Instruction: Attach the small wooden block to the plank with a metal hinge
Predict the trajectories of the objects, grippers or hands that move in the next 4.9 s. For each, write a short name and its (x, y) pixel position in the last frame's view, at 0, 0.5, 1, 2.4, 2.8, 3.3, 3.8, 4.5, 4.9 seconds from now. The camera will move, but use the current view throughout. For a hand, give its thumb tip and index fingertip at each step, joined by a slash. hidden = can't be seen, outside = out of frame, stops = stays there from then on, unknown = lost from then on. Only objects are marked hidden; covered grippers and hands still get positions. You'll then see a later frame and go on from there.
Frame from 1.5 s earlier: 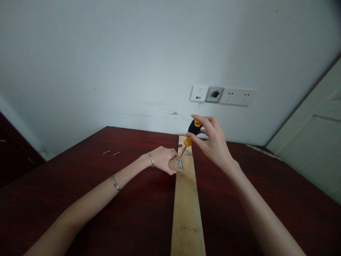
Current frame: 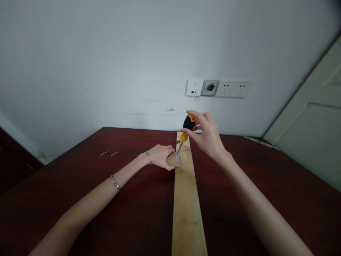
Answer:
yellow and black screwdriver: (185, 134) (186, 133) (186, 133) (197, 135) (185, 160) (186, 160) stops
small wooden block: (172, 160) (172, 161) (173, 162) (169, 153) (169, 152) (169, 152) (170, 154) (171, 155) (172, 157)
metal hinge: (178, 160) (179, 160) (180, 161) (176, 152) (175, 151) (175, 152) (175, 153) (178, 156) (178, 158)
left hand: (173, 169)/(174, 155) (174, 171)/(175, 156) (175, 171)/(175, 156) (171, 163)/(173, 148) (171, 162)/(172, 147) (171, 163)/(172, 148) (171, 164)/(172, 149) (173, 166)/(174, 151) (174, 166)/(174, 152)
right hand: (186, 130)/(186, 112) (188, 129)/(188, 112) (187, 130)/(189, 110) (197, 123)/(204, 108) (182, 150)/(183, 142) (180, 150)/(183, 145) (180, 147)/(178, 148) (180, 152)/(178, 152) (181, 152)/(179, 153)

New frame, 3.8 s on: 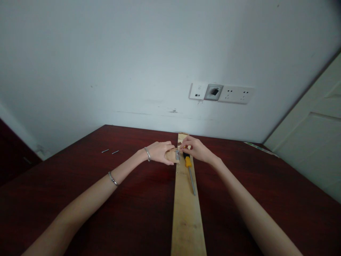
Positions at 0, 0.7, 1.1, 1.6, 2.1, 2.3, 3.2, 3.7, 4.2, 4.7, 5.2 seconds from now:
small wooden block: (171, 155) (173, 157) (173, 158) (175, 161) (174, 160) (175, 160) (176, 161) (174, 155) (173, 153) (174, 154) (174, 157)
metal hinge: (177, 155) (180, 158) (180, 160) (180, 164) (181, 163) (181, 164) (181, 165) (181, 155) (180, 155) (181, 155) (181, 158)
right hand: (182, 149)/(180, 150) (182, 153)/(179, 153) (182, 154)/(181, 155) (183, 156)/(182, 156) (183, 155)/(183, 157) (184, 157)/(183, 157) (183, 155)/(181, 154) (181, 151)/(180, 150) (182, 148)/(178, 150) (182, 149)/(181, 150) (182, 152)/(182, 152)

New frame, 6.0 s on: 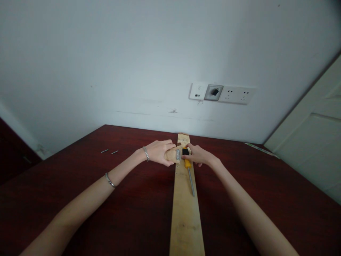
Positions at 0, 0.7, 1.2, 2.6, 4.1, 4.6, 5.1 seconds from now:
small wooden block: (171, 155) (170, 155) (171, 155) (171, 154) (172, 156) (174, 163) (170, 165)
metal hinge: (178, 154) (178, 155) (180, 157) (181, 154) (180, 156) (180, 163) (177, 164)
left hand: (172, 165)/(176, 150) (171, 165)/(177, 151) (171, 166)/(176, 152) (172, 165)/(178, 147) (174, 166)/(177, 151) (173, 172)/(177, 157) (171, 175)/(175, 160)
right hand: (182, 157)/(185, 151) (181, 151)/(177, 151) (180, 153)/(181, 155) (180, 149)/(180, 150) (181, 151)/(179, 152) (183, 145)/(184, 146) (183, 146)/(184, 147)

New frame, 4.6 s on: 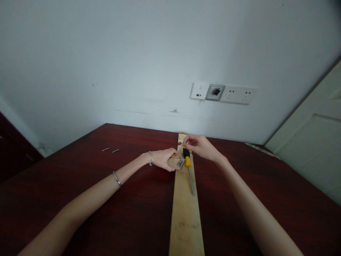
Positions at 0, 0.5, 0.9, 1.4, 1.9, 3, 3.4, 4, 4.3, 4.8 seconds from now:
yellow and black screwdriver: (188, 164) (188, 164) (188, 164) (188, 164) (188, 164) (188, 164) (188, 164) (188, 165) (191, 157) (197, 136)
silver screw: (183, 144) (183, 145) (178, 145) (177, 147) (178, 147) (110, 159) (95, 162) stops
left hand: (173, 172)/(178, 157) (171, 174)/(175, 159) (176, 151)/(178, 146) (178, 150)/(178, 148) (178, 149)/(177, 148) (94, 157)/(95, 157) (93, 162)/(94, 162) (119, 156)/(118, 154) (160, 174)/(163, 154) (173, 178)/(175, 159)
right hand: (184, 145)/(185, 146) (184, 146)/(184, 146) (181, 146)/(180, 147) (179, 147)/(178, 147) (180, 147)/(178, 142) (181, 154)/(184, 147) (181, 155)/(184, 148) (183, 155)/(185, 151) (186, 146)/(187, 139) (196, 127)/(208, 110)

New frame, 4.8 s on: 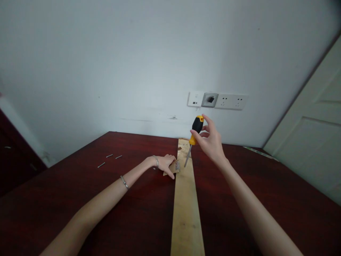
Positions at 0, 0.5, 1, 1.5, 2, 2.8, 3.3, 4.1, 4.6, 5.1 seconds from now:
yellow and black screwdriver: (193, 139) (194, 135) (192, 139) (190, 140) (190, 140) (191, 143) (190, 145) (190, 148) stops
right hand: (193, 131)/(203, 115) (195, 131)/(209, 110) (192, 135)/(204, 113) (190, 136)/(200, 114) (189, 137)/(200, 115) (190, 141)/(195, 119) (190, 137)/(191, 120) (190, 141)/(188, 126) (191, 143)/(185, 124) (186, 146)/(184, 126)

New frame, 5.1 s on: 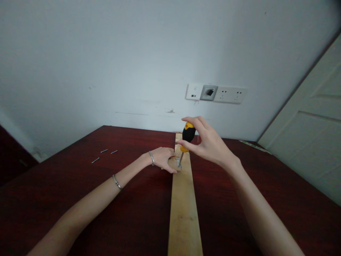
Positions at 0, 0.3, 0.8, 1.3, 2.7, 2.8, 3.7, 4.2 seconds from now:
yellow and black screwdriver: (185, 143) (187, 142) (185, 142) (187, 138) (185, 161) stops
small wooden block: (172, 163) (173, 162) (172, 162) (172, 161) (170, 156) (170, 156) (170, 157) (170, 159)
metal hinge: (178, 163) (179, 162) (178, 162) (179, 161) (176, 156) (176, 156) (179, 158) (179, 154)
left hand: (176, 174)/(175, 161) (176, 174)/(175, 160) (176, 173)/(175, 159) (176, 172)/(176, 157) (173, 168)/(172, 153) (173, 168)/(172, 153) (173, 167)/(172, 153) (172, 170)/(173, 154)
right hand: (184, 141)/(182, 120) (188, 137)/(185, 112) (185, 141)/(182, 117) (189, 137)/(187, 113) (179, 153)/(183, 146) (179, 152)/(183, 145) (174, 153)/(181, 157) (176, 148)/(181, 153)

